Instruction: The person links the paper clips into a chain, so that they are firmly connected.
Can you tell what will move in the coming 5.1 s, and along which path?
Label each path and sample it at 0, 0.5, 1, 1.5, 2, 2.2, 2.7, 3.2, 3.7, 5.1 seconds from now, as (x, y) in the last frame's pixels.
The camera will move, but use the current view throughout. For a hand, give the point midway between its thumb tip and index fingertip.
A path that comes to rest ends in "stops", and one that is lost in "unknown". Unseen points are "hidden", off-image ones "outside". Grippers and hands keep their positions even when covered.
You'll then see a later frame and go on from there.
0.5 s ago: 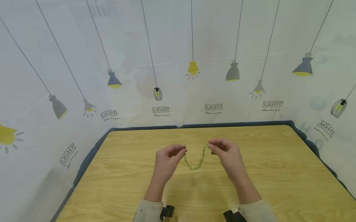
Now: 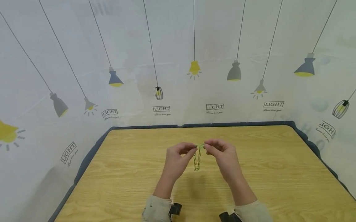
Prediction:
green paper clip chain: (197, 158) (199, 160) (199, 159) (199, 159) (198, 158) (198, 159) (200, 160) (200, 160) (200, 161) (203, 153)

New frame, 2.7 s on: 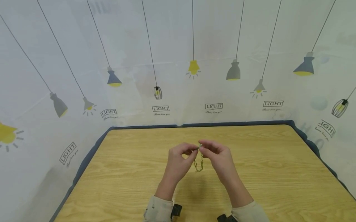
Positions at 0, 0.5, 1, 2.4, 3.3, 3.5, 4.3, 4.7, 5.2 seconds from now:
green paper clip chain: (199, 160) (200, 160) (199, 161) (202, 153) (200, 153) (201, 153) (201, 157) (200, 160) (200, 163)
left hand: (198, 148) (197, 148) (196, 147) (196, 149) (194, 146) (195, 147) (195, 150) (195, 155) (195, 158)
right hand: (199, 143) (198, 144) (200, 145) (206, 145) (203, 149) (205, 146) (204, 153) (204, 158) (203, 159)

